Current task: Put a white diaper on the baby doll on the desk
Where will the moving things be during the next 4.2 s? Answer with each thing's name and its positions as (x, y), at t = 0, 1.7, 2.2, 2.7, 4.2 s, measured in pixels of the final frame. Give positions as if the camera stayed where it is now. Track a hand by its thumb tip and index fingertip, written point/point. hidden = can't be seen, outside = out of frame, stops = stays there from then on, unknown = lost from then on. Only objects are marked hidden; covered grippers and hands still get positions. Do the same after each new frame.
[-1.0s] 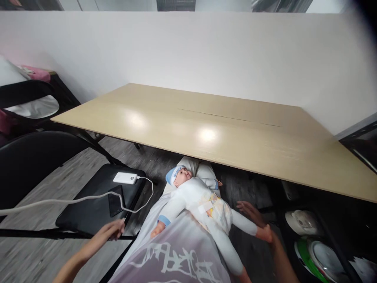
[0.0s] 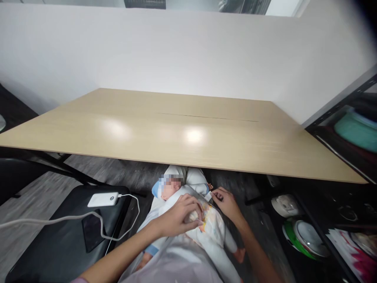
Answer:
baby doll in white outfit: (188, 209) (181, 218) (179, 216) (176, 217) (197, 136)
white diaper: (207, 222) hidden (198, 179) (198, 179) hidden
left hand: (203, 228)/(201, 224) (215, 251)/(217, 232) (213, 251)/(216, 234) (178, 243)/(183, 231) (177, 127)/(172, 124)

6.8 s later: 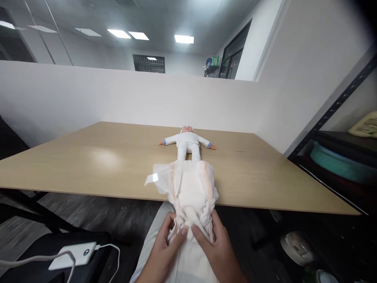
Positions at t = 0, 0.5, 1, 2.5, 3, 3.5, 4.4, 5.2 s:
white diaper: (190, 208) (191, 204) (189, 201) (185, 166) (184, 159) (186, 160) (186, 160) (185, 146)
right hand: (194, 224)/(199, 205) (200, 213)/(205, 213) (182, 193)/(180, 178) (180, 154)/(180, 149) (188, 149)/(187, 151) unknown

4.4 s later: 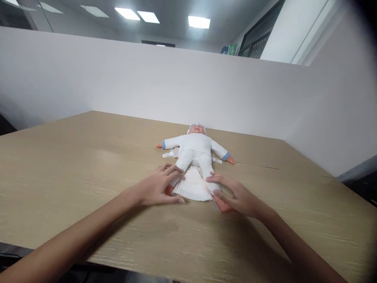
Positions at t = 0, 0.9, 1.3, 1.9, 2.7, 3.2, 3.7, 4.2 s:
baby doll in white outfit: (195, 150) (195, 144) (197, 157) (199, 164) (197, 162) (199, 160) (193, 161) (195, 163)
white diaper: (194, 182) (194, 155) (195, 175) (196, 180) (193, 181) (196, 177) (190, 177) (191, 179)
left hand: (182, 198)/(185, 181) (193, 138)/(192, 142) (186, 153)/(183, 158) (219, 171)/(216, 165) (213, 174)/(213, 160) (195, 162)/(196, 151) (168, 171)/(161, 171) (181, 152)/(171, 161)
right hand: (215, 191)/(207, 181) (203, 145)/(201, 148) (211, 162)/(210, 164) (225, 179)/(229, 181) (207, 161)/(211, 167) (211, 183)/(206, 165) (190, 167)/(192, 165) (178, 163)/(188, 164)

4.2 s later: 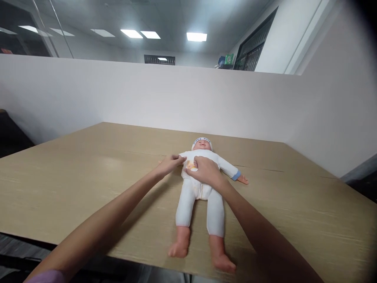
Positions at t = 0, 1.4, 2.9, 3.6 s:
left hand: (189, 158)/(180, 167) (201, 195)/(191, 196) (200, 185)/(200, 185) (182, 176)/(181, 170)
right hand: (187, 169)/(195, 169) (207, 198)/(211, 202) (212, 190)/(213, 195) (236, 181)/(237, 182)

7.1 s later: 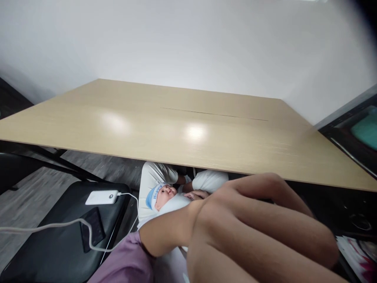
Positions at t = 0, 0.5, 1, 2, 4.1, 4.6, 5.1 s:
baby doll in white outfit: (180, 206) (180, 206) (180, 206) (188, 216) (181, 216) (181, 217) (175, 208)
white diaper: hidden hidden (215, 241) (211, 238) hidden (226, 203) (233, 206)

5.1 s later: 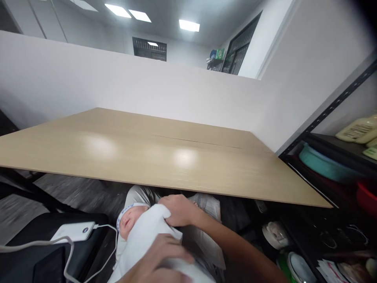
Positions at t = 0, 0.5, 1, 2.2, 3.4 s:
baby doll in white outfit: (160, 240) (186, 213) (190, 183) (185, 139) (186, 136)
left hand: outside (155, 207)/(159, 182) (168, 173)/(164, 168) (163, 135)/(161, 130) (160, 137)/(157, 133)
right hand: (164, 220)/(160, 212) (205, 186)/(199, 173) (213, 176)/(214, 175) (201, 141)/(204, 137) (208, 144)/(209, 141)

